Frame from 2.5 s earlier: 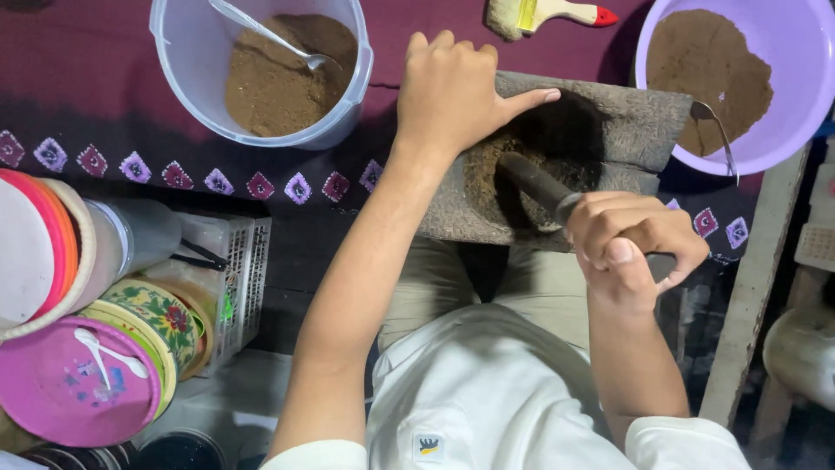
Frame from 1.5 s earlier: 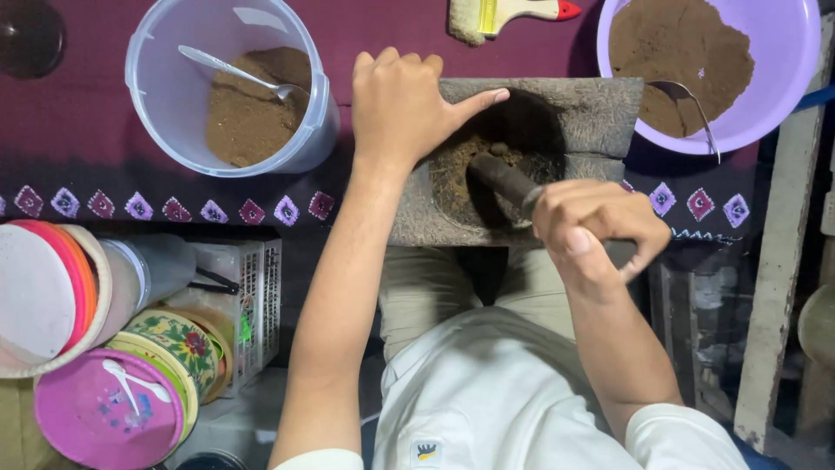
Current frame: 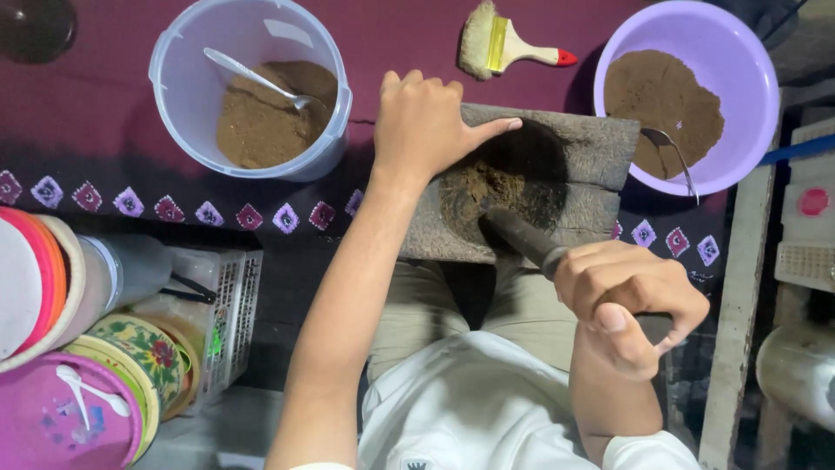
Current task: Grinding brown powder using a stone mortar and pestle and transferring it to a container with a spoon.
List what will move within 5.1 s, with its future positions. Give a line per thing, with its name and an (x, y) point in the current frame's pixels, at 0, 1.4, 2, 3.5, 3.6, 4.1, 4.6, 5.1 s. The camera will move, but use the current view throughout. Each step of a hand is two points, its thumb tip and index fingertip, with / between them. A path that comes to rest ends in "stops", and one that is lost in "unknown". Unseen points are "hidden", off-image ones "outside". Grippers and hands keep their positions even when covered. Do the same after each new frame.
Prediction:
dark pestle: (551, 256) (528, 253) (519, 218) (537, 225) (559, 249) (551, 186) (568, 142) (560, 140)
rectangular stone mortar: (509, 185) (509, 185) (509, 185) (509, 185) (509, 185) (511, 156) (522, 160) (513, 164)
left hand: (521, 126)/(440, 117) (523, 117)/(441, 120) (523, 117)/(439, 116) (523, 115)/(443, 113) (523, 115)/(444, 111) (518, 88)/(456, 86) (477, 142)/(380, 44) (467, 165)/(396, 105)
right hand: (602, 316)/(616, 324) (554, 318)/(574, 324) (547, 258)/(561, 267) (572, 264)/(592, 280) (627, 309)/(625, 316) (567, 164)/(594, 158) (565, 186)/(664, 90) (553, 182)/(593, 149)

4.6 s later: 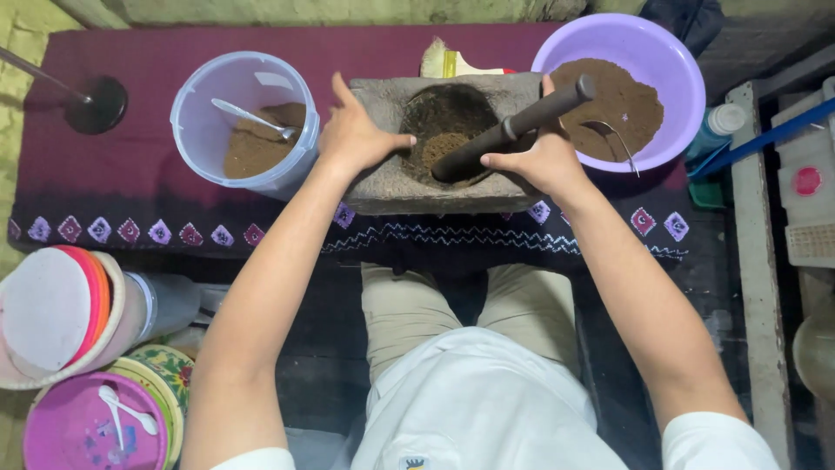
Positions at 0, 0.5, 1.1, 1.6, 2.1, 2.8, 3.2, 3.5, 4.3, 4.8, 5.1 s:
dark pestle: (504, 133) (501, 135) (529, 154) (545, 170) (551, 171) (551, 173) (551, 173) (551, 173) (515, 216) stops
rectangular stone mortar: (446, 141) (450, 152) (471, 174) (494, 188) (499, 185) (490, 189) stops
purple plastic bowl of brown powder: (618, 91) (618, 91) (618, 91) (618, 91) (618, 91) (608, 66) (589, 50) stops
bent metal spoon: (618, 138) (618, 138) (618, 138) (618, 138) (617, 128) (615, 112) (593, 95) stops
left hand: (418, 137)/(332, 72) (411, 156)/(349, 116) (428, 170)/(369, 127) (454, 190)/(392, 143) (498, 122)/(446, 137) (498, 119)/(452, 130) (498, 117)/(452, 130) (494, 121)/(448, 132) (489, 139)/(451, 134) (488, 138)/(449, 133) (488, 145)/(450, 138)
right hand: (486, 158)/(551, 71) (487, 163)/(523, 135) (522, 187)/(577, 113) (525, 201)/(562, 172) (610, 133)/(617, 107) (650, 117)/(695, 92) (625, 99)/(670, 83) (696, 87)/(647, 54) (531, 208)/(538, 230) (539, 205)/(545, 244) (528, 193)/(537, 225)

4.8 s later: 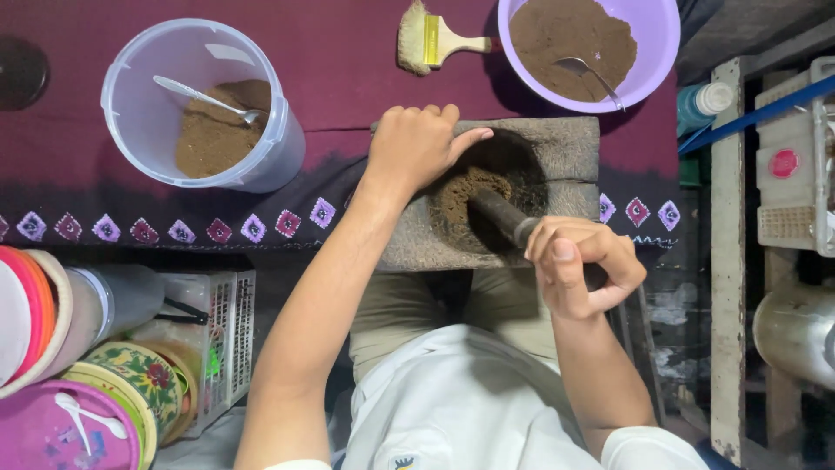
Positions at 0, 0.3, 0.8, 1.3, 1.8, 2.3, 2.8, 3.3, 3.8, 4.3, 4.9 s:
dark pestle: (522, 228) (517, 226) (511, 220) (517, 173) (541, 132) (514, 179) (510, 181) (521, 193) (511, 202) (502, 220) (491, 189)
left hand: (488, 137)/(443, 128) (488, 145)/(443, 134) (487, 143)/(445, 133) (488, 118)/(444, 123) (604, 129)/(584, 118) (610, 141)/(571, 190) (601, 142)/(560, 197) (629, 168)/(579, 213) (620, 185)/(569, 228) (622, 220)/(570, 267) (578, 159)/(534, 208)
right hand: (558, 240)/(560, 279) (545, 226)/(552, 259) (564, 243)/(563, 278) (513, 136)/(524, 173) (571, 79)/(558, 47) (536, 114)/(533, 130) (537, 117)/(529, 120) (524, 91)/(529, 123) (534, 76)/(534, 130) (541, 75)/(534, 126) (531, 86)/(537, 114)

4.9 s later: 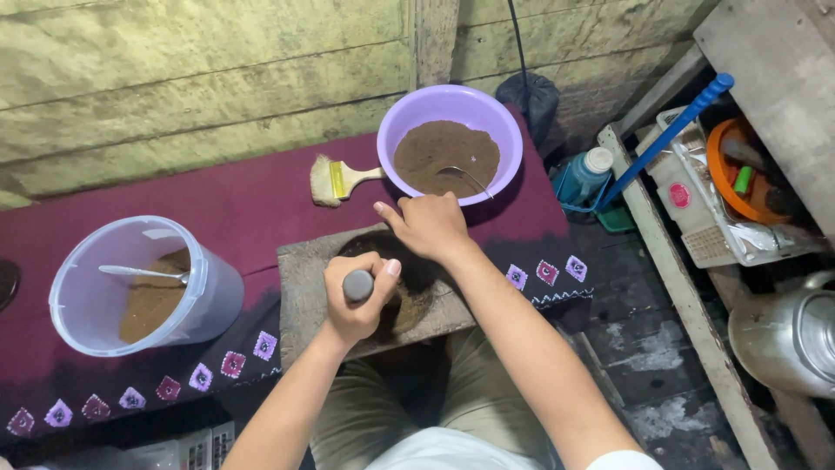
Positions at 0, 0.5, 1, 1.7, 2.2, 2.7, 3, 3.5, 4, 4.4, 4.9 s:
dark pestle: (374, 289) (354, 308) (355, 344) (324, 337) (338, 315) (379, 324) (393, 309) (381, 314) (361, 324) (338, 370) (333, 395)
left hand: (393, 256)/(377, 301) (371, 278)/(351, 335) (363, 315)/(352, 369) (333, 321)/(329, 359) (358, 275)/(350, 322) (414, 277)/(399, 318) (415, 266)/(403, 305) (393, 287)/(384, 336) (382, 302)/(386, 340) (369, 341)/(368, 384) (374, 368)/(371, 407)
right hand: (378, 206)/(404, 220) (380, 208)/(404, 218) (382, 211)/(405, 221) (384, 214)/(407, 225) (375, 234)/(410, 232) (380, 254)/(405, 230) (381, 247)/(407, 230) (380, 240)/(410, 233) (381, 243)/(411, 237) (377, 257)/(413, 244) (379, 259)/(414, 246)

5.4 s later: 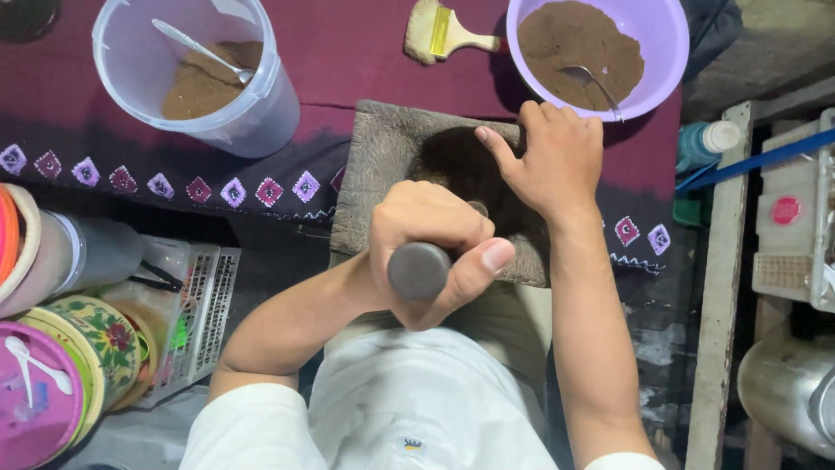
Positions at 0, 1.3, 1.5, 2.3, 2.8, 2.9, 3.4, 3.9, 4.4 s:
dark pestle: (450, 239) (478, 201) (493, 218) (456, 177) (475, 191) (476, 194) (464, 202) (471, 148) (460, 87)
left hand: (506, 242)/(455, 287) (503, 184)/(466, 229) (505, 222)/(466, 272) (476, 143)/(448, 197) (521, 163)/(490, 201) (520, 167)/(483, 207) (507, 172)/(472, 210) (515, 106)/(491, 145) (491, 56)/(451, 80)
right hand: (481, 132)/(525, 137) (487, 129)/(528, 121) (487, 127)/(527, 122) (484, 124)/(526, 123) (483, 125)/(526, 126) (484, 125)/(525, 126) (485, 120)/(523, 120) (491, 110)/(523, 117) (564, 36)/(564, 39)

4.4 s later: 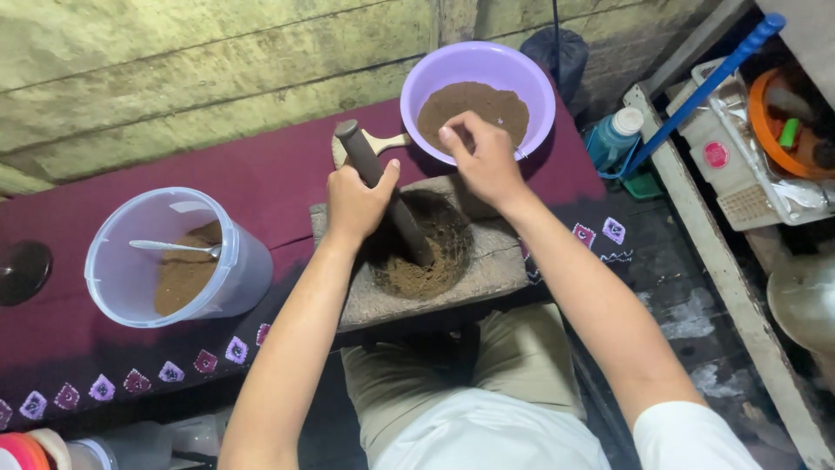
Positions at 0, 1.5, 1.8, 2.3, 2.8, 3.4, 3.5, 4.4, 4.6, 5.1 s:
dark pestle: (384, 193) (351, 202) (354, 205) (354, 202) (353, 204) (351, 201) (353, 200) (354, 194) (357, 197) (351, 201)
bent metal spoon: (496, 138) (463, 189) (453, 219) (464, 209) (466, 234) (468, 234) (472, 230) (452, 257) (454, 274) (454, 280)
left hand: (396, 163)/(375, 191) (354, 159)/(358, 183) (359, 165)/(354, 179) (360, 163)/(355, 180) (360, 165)/(356, 175) (359, 163)/(351, 186) (359, 163)/(349, 187) (365, 157)/(355, 179) (362, 157)/(361, 170) (340, 152)/(345, 181)
right hand: (440, 130)/(442, 131) (456, 206)/(463, 205) (472, 228)/(460, 230) (486, 229)/(476, 235) (480, 246)/(479, 250) (455, 241)/(479, 244) (469, 236)/(479, 239) (465, 262)/(466, 281) (475, 283)/(449, 273) (470, 273)/(468, 285)

